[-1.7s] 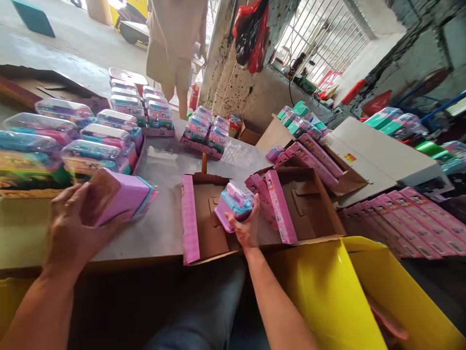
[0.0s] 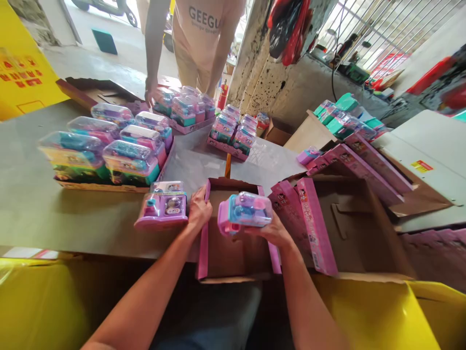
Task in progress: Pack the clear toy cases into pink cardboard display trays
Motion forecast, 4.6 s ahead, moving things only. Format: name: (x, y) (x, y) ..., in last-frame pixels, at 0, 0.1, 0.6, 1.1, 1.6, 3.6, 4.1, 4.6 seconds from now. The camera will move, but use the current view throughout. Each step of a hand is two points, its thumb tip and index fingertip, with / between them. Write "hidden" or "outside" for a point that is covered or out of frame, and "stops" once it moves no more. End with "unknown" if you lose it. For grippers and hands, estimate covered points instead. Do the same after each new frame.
pink cardboard display tray: (237, 238) (236, 236) (233, 238) (232, 237) (234, 242) (274, 280) stops
purple toy case with clear lid: (245, 213) (241, 200) (227, 187) (226, 186) (233, 190) stops
purple toy case with clear lid: (163, 206) (163, 206) (163, 206) (163, 206) (163, 206) (280, 223) (273, 212) (268, 239)
left hand: (209, 202)/(209, 185) (208, 203)/(208, 185) (212, 204)/(208, 185) (219, 202)/(208, 185) (228, 203)/(224, 178) (267, 206)/(265, 214) unknown
right hand: (244, 232)/(247, 204) (240, 218)/(246, 193) (221, 200)/(226, 188) (236, 199)/(244, 185) (260, 213)/(261, 199) (304, 235)/(293, 215) (285, 223)/(296, 209) unknown

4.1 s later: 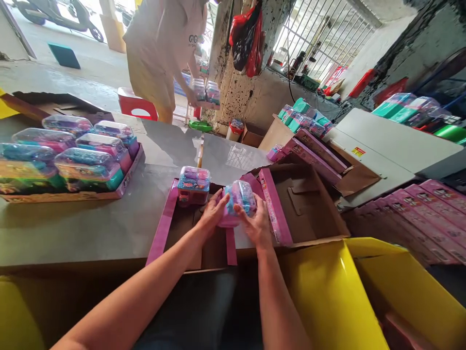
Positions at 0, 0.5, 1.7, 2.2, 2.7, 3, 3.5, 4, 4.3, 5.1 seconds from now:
pink cardboard display tray: (193, 228) (193, 228) (201, 230) (199, 236) (199, 235) (197, 233) stops
purple toy case with clear lid: (194, 185) (194, 185) (194, 185) (194, 185) (194, 185) (192, 185) (194, 193) (185, 193) (185, 193) (189, 180)
purple toy case with clear lid: (237, 202) (237, 228) (237, 195) (232, 195) (229, 193) (230, 194) (225, 196) (217, 192) (219, 187) (225, 192)

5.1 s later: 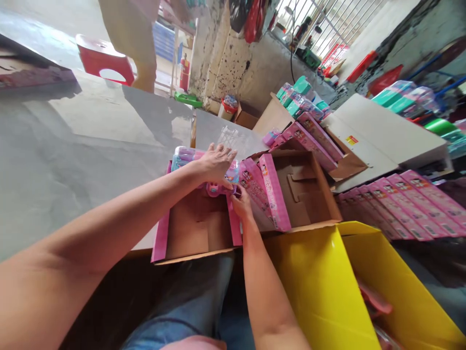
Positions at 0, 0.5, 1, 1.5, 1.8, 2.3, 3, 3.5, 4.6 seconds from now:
pink cardboard display tray: (194, 219) (194, 218) (193, 218) (183, 222) (182, 224) (183, 225) (201, 225) stops
purple toy case with clear lid: (186, 162) (186, 162) (186, 162) (186, 162) (186, 162) (186, 162) (190, 176) (182, 182) (183, 186)
purple toy case with clear lid: (224, 178) (221, 176) (220, 174) (217, 177) (217, 179) (216, 181) (219, 176) (212, 177) (212, 178)
left hand: (231, 187)/(236, 152) (228, 182)/(231, 156) (227, 179)/(229, 155) (223, 180)/(225, 156) (222, 183)/(225, 160) (223, 184)/(225, 160) (204, 183)/(209, 149) (190, 185)/(193, 169) (195, 186)/(199, 167)

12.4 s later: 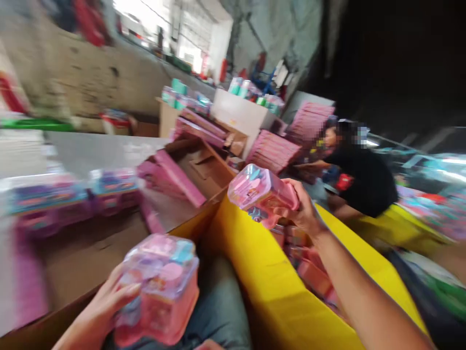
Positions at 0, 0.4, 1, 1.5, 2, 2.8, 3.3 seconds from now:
pink cardboard display tray: (87, 248) (87, 248) (87, 248) (87, 248) (87, 248) (86, 254) (105, 257)
pink toy case with clear lid: hidden (119, 334) (111, 308) (113, 283) (101, 245) (91, 247) (82, 241)
pink toy case with clear lid: (262, 194) (182, 210) (172, 203) (170, 203) stops
right hand: (274, 209)/(282, 183) (177, 224)/(201, 205) (165, 217)/(192, 203) (162, 220)/(186, 212) (102, 261)/(127, 211) (112, 258)/(95, 222) (90, 256)/(92, 217)

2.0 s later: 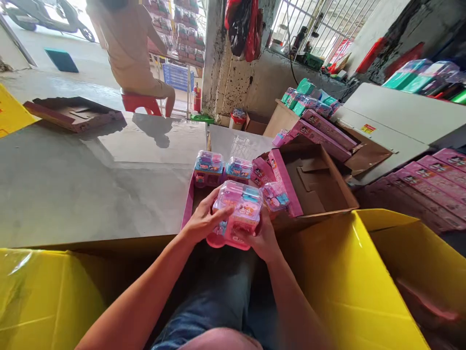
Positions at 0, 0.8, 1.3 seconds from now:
pink cardboard display tray: (204, 202) (208, 206) (214, 213)
pink toy case with clear lid: (235, 215) (222, 208) (217, 201)
left hand: (232, 203)/(232, 183) (186, 200)/(189, 197) (187, 202)/(190, 199)
right hand: (236, 228)/(250, 195) (230, 224)/(225, 192) (219, 214)/(224, 186)

